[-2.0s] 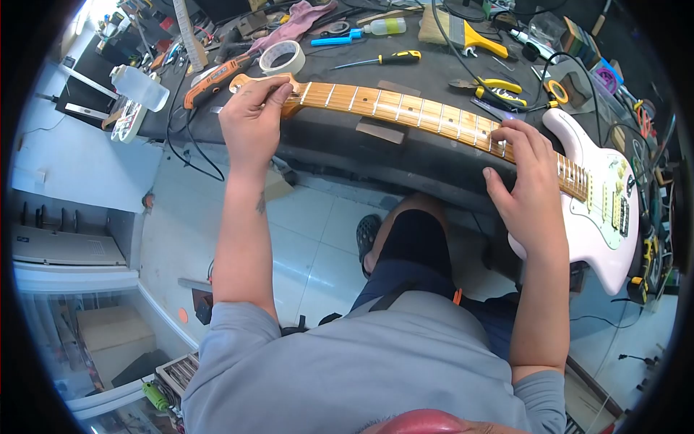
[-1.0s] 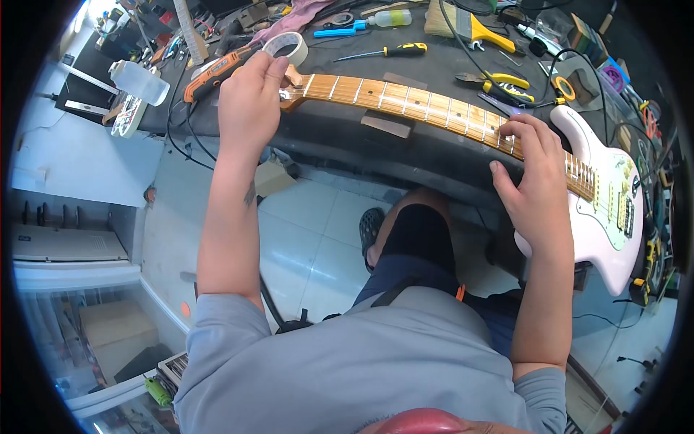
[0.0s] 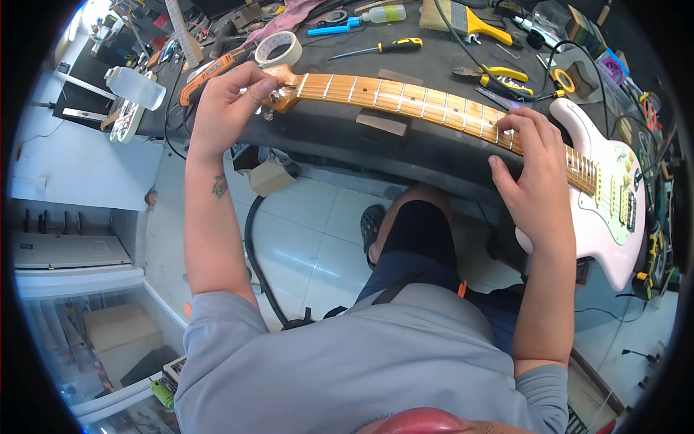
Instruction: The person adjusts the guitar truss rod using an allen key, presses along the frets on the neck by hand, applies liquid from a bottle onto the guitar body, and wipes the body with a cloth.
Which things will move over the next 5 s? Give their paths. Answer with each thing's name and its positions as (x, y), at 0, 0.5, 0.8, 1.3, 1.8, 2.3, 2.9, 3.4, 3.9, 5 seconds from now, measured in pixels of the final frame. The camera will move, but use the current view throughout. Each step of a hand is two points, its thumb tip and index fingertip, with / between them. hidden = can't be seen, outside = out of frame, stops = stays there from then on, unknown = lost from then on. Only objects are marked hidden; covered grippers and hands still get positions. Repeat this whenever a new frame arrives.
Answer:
left hand: (273, 83)/(276, 85) (278, 62)/(278, 69) (275, 62)/(274, 75) (287, 44)/(278, 59) (292, 48)/(283, 59) (294, 50)/(283, 58) (291, 56)/(280, 59) (292, 66)/(286, 64) (284, 60)/(277, 58) (281, 84)/(276, 87)

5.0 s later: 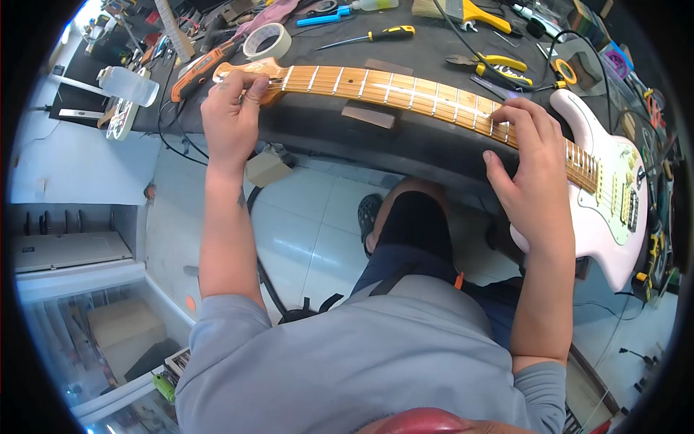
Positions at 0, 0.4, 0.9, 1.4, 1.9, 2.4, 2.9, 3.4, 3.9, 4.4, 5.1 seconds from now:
small dark allen key: (274, 79) (269, 79) (273, 80) (273, 80) (246, 70) (267, 79) (262, 79) (263, 78) (261, 79) (261, 81) (257, 77)
left hand: (265, 78)/(261, 81) (268, 60)/(263, 72) (260, 74)/(265, 75) (266, 75)/(262, 73) (237, 75)/(244, 62) (239, 85)/(253, 69) (238, 83)/(240, 73) (240, 81)/(242, 73) (241, 81)/(240, 68) (241, 84)/(239, 78) (233, 71)/(229, 67)

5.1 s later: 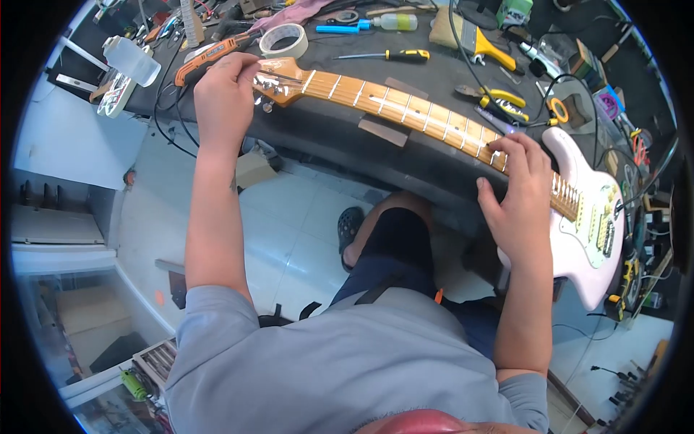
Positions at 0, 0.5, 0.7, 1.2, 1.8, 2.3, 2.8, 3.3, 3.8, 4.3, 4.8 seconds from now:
small dark allen key: (276, 75) (361, 85) (337, 55) (334, 31) hidden hidden (300, 32) (287, 63) (284, 69) (282, 79) (277, 83)
left hand: (254, 63)/(250, 58) (313, 99)/(298, 95) (295, 100)/(275, 82) (280, 93)/(278, 82) (301, 99)/(289, 85) (301, 99)/(294, 86) (303, 97)/(292, 81) (307, 96)/(294, 83) (305, 97)/(295, 83) (291, 100)/(255, 89) (289, 101)/(267, 84)
right hand: (490, 182)/(498, 148) (334, 85)/(339, 80) (313, 53)/(315, 57) (315, 35)/(317, 38) (318, 84)/(334, 78) (317, 94)/(334, 87) (310, 31)/(310, 33) (292, 48)/(286, 47) (288, 57)/(288, 52) (282, 72)/(282, 66) (279, 80)/(278, 75)

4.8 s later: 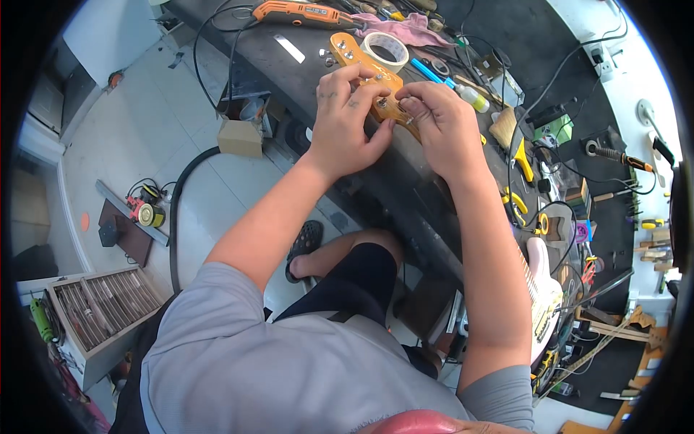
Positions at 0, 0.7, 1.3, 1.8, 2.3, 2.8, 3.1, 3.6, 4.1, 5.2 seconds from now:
left hand: (388, 119)/(386, 93) (387, 122)/(391, 97) (389, 124)/(394, 102) (389, 122)/(394, 99) (394, 108)/(394, 87) (421, 101)/(415, 97) (422, 90)/(412, 85) (442, 63)/(432, 60) (440, 100)/(442, 92) (424, 230)/(472, 189)
right hand: (406, 101)/(404, 95) (411, 95)/(404, 93) (426, 82)/(409, 90) (412, 96)/(412, 90) (415, 95)/(422, 82) (421, 155)/(440, 135) (422, 155)/(440, 143) (423, 126)/(431, 125) (479, 219)/(490, 205) (506, 293)/(518, 279)

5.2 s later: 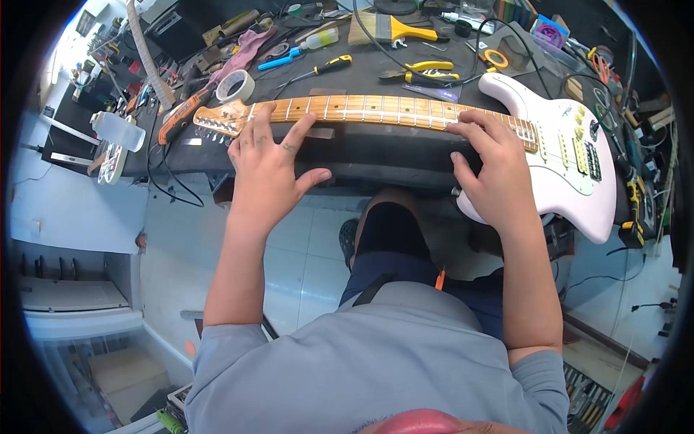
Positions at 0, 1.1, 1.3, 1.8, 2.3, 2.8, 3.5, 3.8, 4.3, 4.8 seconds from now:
left hand: (321, 173)/(310, 113) (293, 139)/(255, 121) (291, 140)/(253, 122) (291, 142)/(257, 122) (305, 140)/(281, 112) (482, 130)/(490, 102) (489, 126)/(495, 105) (492, 126)/(493, 109) (498, 127)/(497, 110) (486, 111)/(492, 95)
right hand: (460, 157)/(456, 132) (565, 167)/(586, 164) (563, 163)/(582, 160) (570, 144)/(588, 163) (556, 150)/(575, 148) (562, 145)/(577, 148) (564, 145)/(570, 138) (566, 144)/(570, 140) (568, 158)/(576, 149) (569, 159)/(576, 154)

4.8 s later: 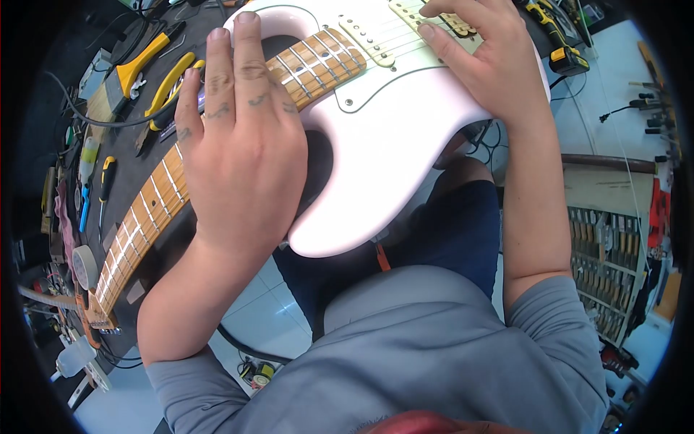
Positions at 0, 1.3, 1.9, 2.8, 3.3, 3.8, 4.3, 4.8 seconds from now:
left hand: (244, 81)/(235, 50) (239, 81)/(234, 48) (267, 93)/(256, 61) (280, 125)/(278, 64) (226, 288)/(205, 280) (214, 251)/(202, 242) (227, 265)/(210, 257) (75, 316)/(73, 306)
right hand: (432, 31)/(439, 16) (419, 47)/(418, 6) unknown

